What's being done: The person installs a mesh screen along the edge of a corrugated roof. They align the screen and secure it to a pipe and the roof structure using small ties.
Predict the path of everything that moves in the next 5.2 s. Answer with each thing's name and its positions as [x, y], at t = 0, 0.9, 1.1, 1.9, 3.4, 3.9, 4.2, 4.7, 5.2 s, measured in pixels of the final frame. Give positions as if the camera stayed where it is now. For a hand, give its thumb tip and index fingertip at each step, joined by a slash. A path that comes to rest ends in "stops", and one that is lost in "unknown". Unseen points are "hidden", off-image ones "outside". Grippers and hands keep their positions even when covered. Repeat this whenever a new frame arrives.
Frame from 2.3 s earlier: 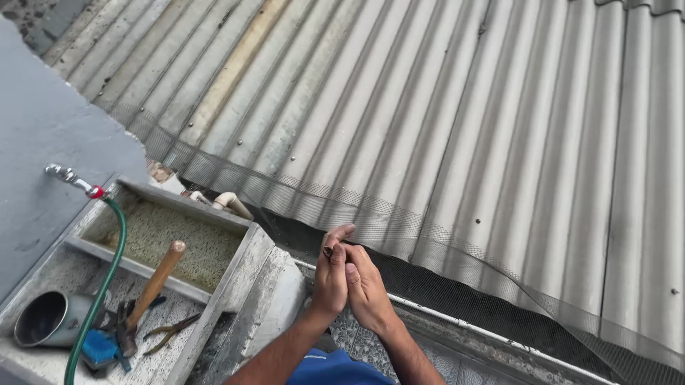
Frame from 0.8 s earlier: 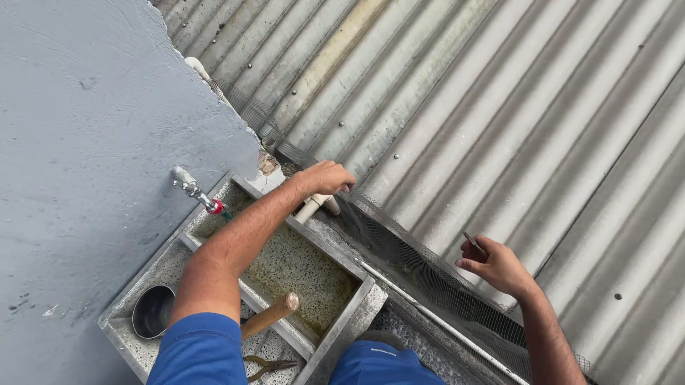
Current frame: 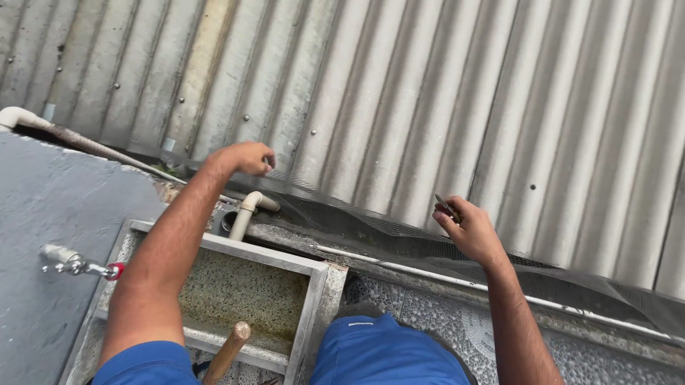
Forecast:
long black mesh screen: [359, 225] [499, 275] [499, 276] [564, 299] outside outside outside outside outside
small cutting pliers: [447, 210] [609, 353] [611, 354] [627, 384] outside outside outside outside outside
left hand: [273, 168]/[274, 167] [395, 234]/[395, 226] [390, 222]/[391, 221] [518, 248]/[514, 222] [667, 335]/[633, 329] outside/[649, 364] outside/[676, 365] [672, 341]/[642, 335] outside
right hand: [436, 217]/[438, 207] [595, 344]/[591, 336] [598, 348]/[593, 344] [627, 374]/[623, 370] outside outside outside outside outside

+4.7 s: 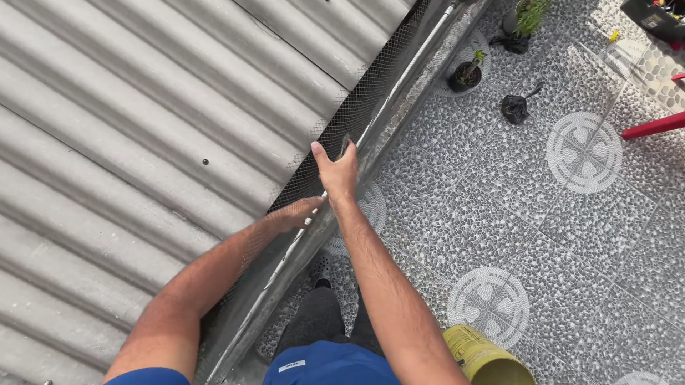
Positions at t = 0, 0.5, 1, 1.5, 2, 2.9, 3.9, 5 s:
long black mesh screen: [337, 139] [328, 169] [298, 186] [307, 163] [323, 168] [455, 140] outside outside
small cutting pliers: [346, 147] [344, 148] [383, 195] [473, 274] [481, 276] [563, 174] [577, 5] outside
left hand: [325, 196]/[326, 199] [273, 179]/[295, 188] [235, 170]/[244, 162] [210, 155]/[215, 144] [244, 178]/[236, 154] [513, 157]/[500, 145] outside outside
right hand: [315, 144]/[347, 140] [323, 142]/[341, 141] [376, 187]/[378, 186] [467, 268]/[464, 267] [479, 268]/[472, 265] [564, 171]/[549, 171] outside/[563, 2] outside

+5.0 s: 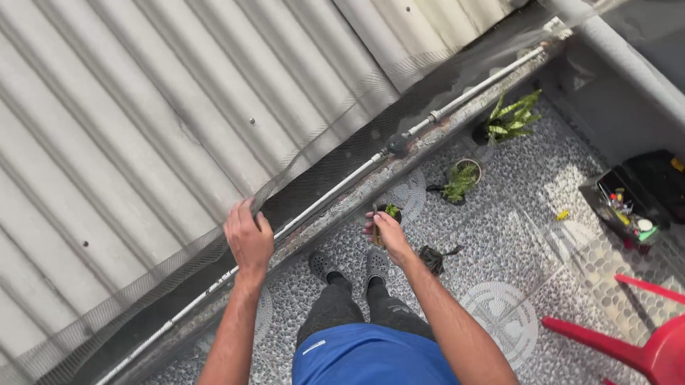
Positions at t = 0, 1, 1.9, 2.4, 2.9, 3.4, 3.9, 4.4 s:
long black mesh screen: [300, 182] [409, 68] [409, 68] [409, 68] [409, 68] [409, 68] [634, 14] outside
small cutting pliers: [375, 224] [642, 342] outside hidden hidden hidden hidden hidden
left hand: [257, 214]/[253, 198] [631, 337]/[625, 329] outside outside outside outside outside outside
right hand: [376, 216]/[367, 215] [654, 341]/[638, 330] outside/[678, 345] outside outside outside outside outside

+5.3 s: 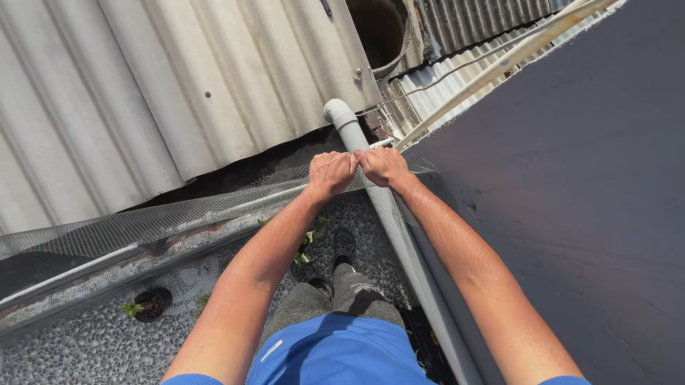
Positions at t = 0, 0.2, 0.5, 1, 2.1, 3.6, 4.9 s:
long black mesh screen: [214, 212] [222, 204] [239, 184] [242, 184] [231, 191] [203, 204] [175, 210]
left hand: [355, 154]/[343, 172] [358, 152]/[346, 161] [354, 147]/[351, 145] [394, 158]/[388, 157] [401, 160]/[393, 162] [341, 150]/[335, 153] [310, 154]/[299, 154]
right hand: [355, 150]/[373, 170] [358, 147]/[361, 134] [396, 175]/[405, 168] [400, 170]/[397, 167] [400, 166]/[397, 168] [365, 161]/[368, 165] [340, 167]/[337, 156]

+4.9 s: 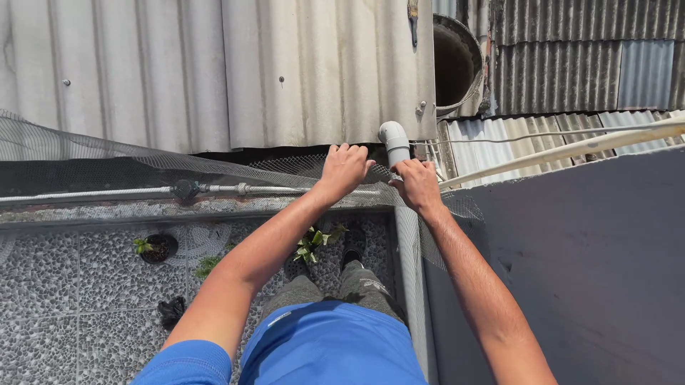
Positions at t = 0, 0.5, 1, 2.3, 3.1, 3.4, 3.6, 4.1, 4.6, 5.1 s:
long black mesh screen: [230, 171] [231, 169] [234, 168] [253, 164] [269, 169] [271, 170] [272, 171] [277, 167] [278, 171] [281, 173]
left hand: [370, 163]/[360, 159] [360, 154]/[350, 161] [361, 159]/[352, 159] [373, 179]/[369, 161] [390, 189]/[392, 173] [392, 186]/[390, 173] [392, 187]/[390, 174] [402, 192]/[402, 180] [402, 189]/[401, 183] [417, 195]/[418, 187]
right hand: [392, 184]/[393, 173] [372, 182]/[377, 163] [374, 182]/[378, 169] [396, 184]/[402, 168] [400, 183]/[402, 177] [412, 190]/[418, 176] [411, 189]/[418, 177] [411, 194]/[416, 188] [429, 200]/[436, 189] [434, 191]/[433, 193]

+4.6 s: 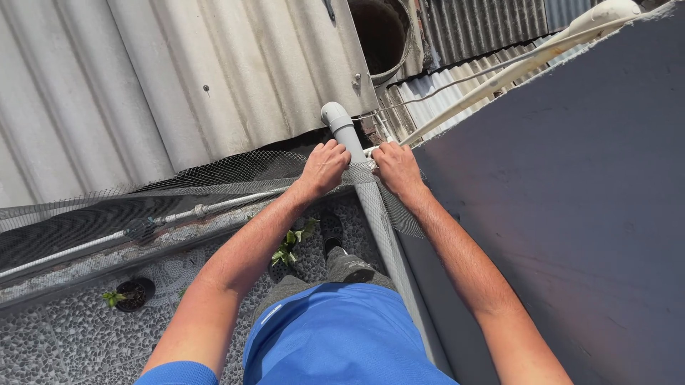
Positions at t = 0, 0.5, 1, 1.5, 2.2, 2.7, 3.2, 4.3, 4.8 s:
long black mesh screen: [214, 187] [218, 188] [219, 186] [213, 187] [215, 191] [202, 192] [191, 187] [155, 201] [148, 202]
left hand: [346, 170]/[343, 164] [363, 171]/[360, 164] [379, 176]/[374, 165] [379, 174]/[374, 164] [385, 179]/[384, 169] [356, 166]/[356, 152] [309, 158]/[312, 159] [277, 175]/[270, 153] [279, 171]/[271, 161]
right hand: [374, 173]/[378, 161] [377, 162]/[376, 166] [385, 169]/[387, 166] [392, 174]/[398, 167] [392, 176]/[398, 170] [386, 176]/[395, 163] [336, 177]/[339, 153] [298, 163]/[294, 153] [289, 168]/[284, 152]

